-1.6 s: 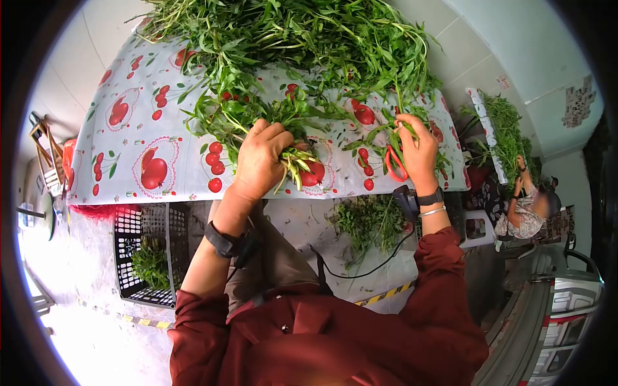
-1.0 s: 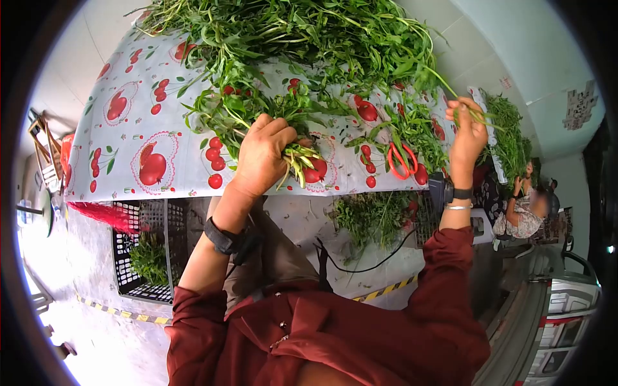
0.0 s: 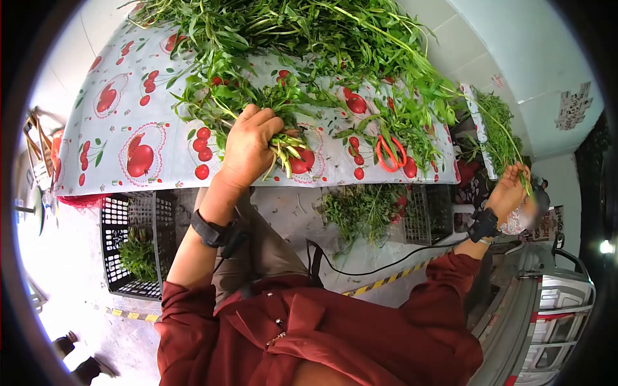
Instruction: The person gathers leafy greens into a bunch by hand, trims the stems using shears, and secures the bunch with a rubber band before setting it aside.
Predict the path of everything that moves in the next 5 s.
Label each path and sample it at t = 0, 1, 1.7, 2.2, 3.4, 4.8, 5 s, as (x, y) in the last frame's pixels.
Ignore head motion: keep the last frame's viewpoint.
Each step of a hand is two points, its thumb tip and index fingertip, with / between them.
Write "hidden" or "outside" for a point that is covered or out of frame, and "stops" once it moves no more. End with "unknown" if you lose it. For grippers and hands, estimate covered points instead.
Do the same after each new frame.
long leafy green stem: (478, 108) (331, 69) (259, 97) (254, 96) hidden hidden hidden
left hand: (292, 137)/(277, 134) (292, 132)/(280, 130) (294, 138)/(293, 106) (289, 138)/(294, 118) (292, 153)/(296, 140) (289, 151)/(291, 140) (288, 149)/(290, 138)
right hand: (520, 173)/(521, 165) (357, 102)/(345, 89) (290, 118)/(278, 107) (293, 119)/(280, 105) (284, 90)/(270, 82) (317, 89)/(302, 85) (318, 92)/(306, 89)

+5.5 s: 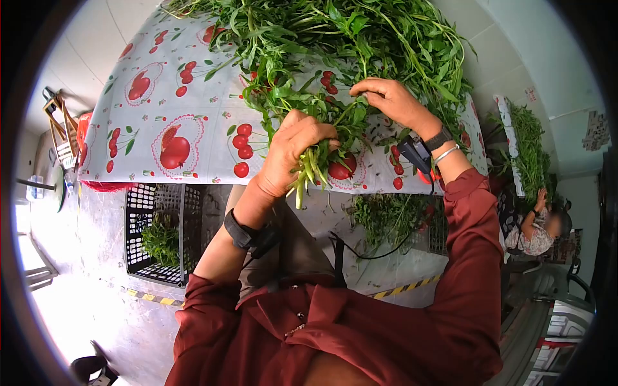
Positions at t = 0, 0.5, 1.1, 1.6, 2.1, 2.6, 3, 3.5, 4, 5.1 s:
bunch of leafy greens: (299, 116) (299, 117) (300, 114) (300, 105) (290, 108) (294, 112) (295, 112) (296, 111) (295, 111) (331, 82)
left hand: (335, 148)/(335, 138) (333, 144)/(333, 137) (336, 140)/(337, 131) (330, 129)/(331, 116) (333, 138)/(338, 100) (341, 150)/(348, 118) (339, 148)/(344, 125) (338, 149)/(340, 126) (340, 147)/(344, 129) (360, 80)/(363, 77)
right hand: (367, 98)/(353, 92) (374, 109)/(354, 100) (367, 93)/(358, 92) (412, 62)/(401, 58) (370, 125)/(357, 124) (363, 148)/(353, 144) (347, 160)/(339, 144) (343, 155)/(338, 145) (345, 159)/(342, 149) (338, 98)/(334, 72)

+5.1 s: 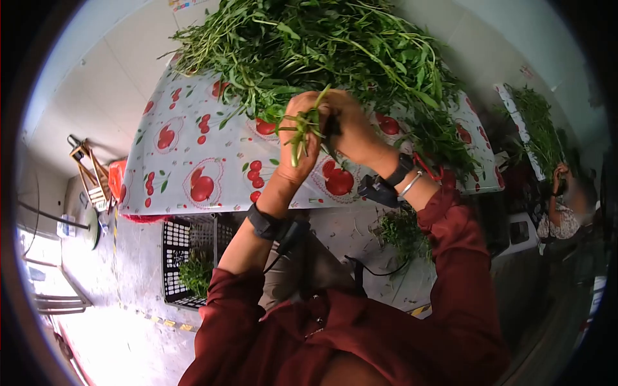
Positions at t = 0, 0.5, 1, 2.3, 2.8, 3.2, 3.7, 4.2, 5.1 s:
bunch of leafy greens: (307, 116) (252, 107) (216, 136) (263, 146) (254, 147) stops
thick pale leafy stem: hidden hidden (390, 70) (391, 63) (316, 113) (302, 127) (305, 135) (303, 133) (299, 134)
left hand: (326, 109)/(329, 105) (274, 119)/(271, 103) (241, 129)/(244, 119) (311, 152)/(305, 143) (309, 148)/(303, 132) (308, 149)/(303, 122) (299, 137)/(296, 126) (300, 141)/(300, 128) (296, 142)/(293, 127)
right hand: (319, 127)/(308, 107) (336, 136)/(328, 101) (391, 100)/(390, 84) (429, 108)/(426, 101) (385, 126)/(381, 119) (370, 138)/(363, 132) (399, 147)/(394, 141) (373, 138)/(371, 131) (427, 172)/(430, 164)

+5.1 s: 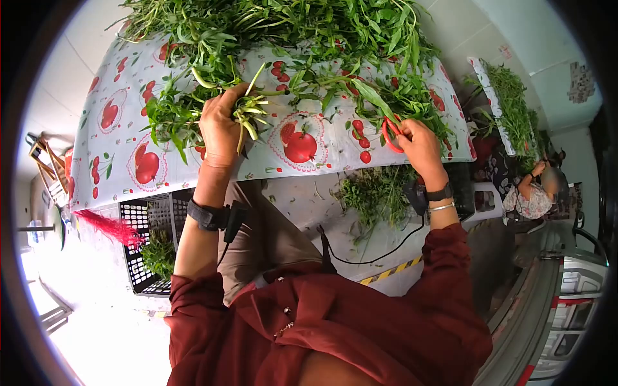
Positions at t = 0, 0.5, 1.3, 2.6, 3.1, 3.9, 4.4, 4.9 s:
red-handled shears: (391, 131) (407, 126) (436, 137) (485, 145) (386, 140) (346, 105) (359, 135) (355, 138)
thick pale leafy stem: (253, 94) (252, 95) (251, 94) (247, 94) (245, 93) (211, 83) (205, 81) (217, 68)
right hand: (399, 137)/(402, 129) (415, 130)/(416, 122) (440, 142)/(440, 137) (484, 153)/(483, 143) (392, 142)/(376, 142) (350, 92)/(341, 124) (355, 138)/(364, 142) (349, 103)/(347, 88)

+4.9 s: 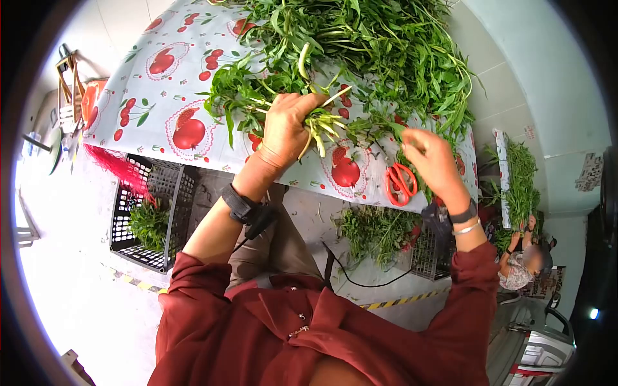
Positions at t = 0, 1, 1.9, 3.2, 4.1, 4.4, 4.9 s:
thick pale leafy stem: (304, 69) (315, 84) (336, 94) hidden hidden hidden hidden
left hand: (323, 119)/(326, 101) (322, 109)/(319, 96) (325, 120)/(324, 106) (327, 125)/(330, 109) (332, 126)/(327, 114) (328, 123)/(331, 109) (324, 121)/(329, 107)
right hand: (403, 149)/(404, 136) (344, 112)/(336, 103) (343, 102)/(347, 101) (339, 103)/(335, 97) (438, 112)/(436, 113) (483, 160)/(485, 155) (427, 142)/(427, 134)

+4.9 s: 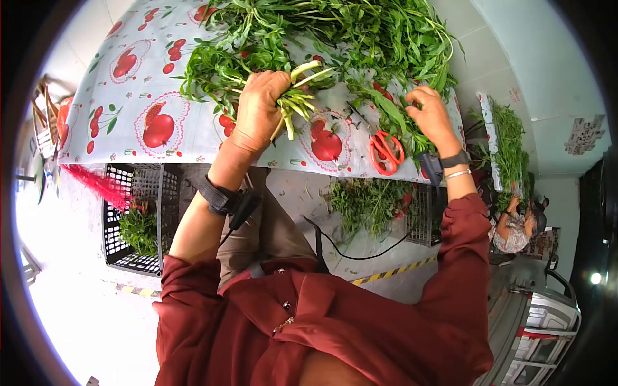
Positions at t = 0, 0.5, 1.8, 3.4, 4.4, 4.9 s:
bunch of leafy greens: (241, 81) (242, 76) (248, 78) (147, 48) (238, 86) (234, 86)
green sprig with long leaf: (386, 106) (421, 86) (300, 111) (160, 39) hidden hidden
left hand: (296, 94)/(300, 80) (299, 97)/(301, 70) (299, 84)/(301, 66) (121, 19)/(121, 19) (283, 116)/(294, 104) (289, 116)/(293, 101)
right hand: (410, 107)/(410, 99) (412, 82)/(411, 75) (308, 89)/(301, 72) (349, 92)/(352, 93) (357, 36)/(354, 30) (349, 39)/(354, 37)

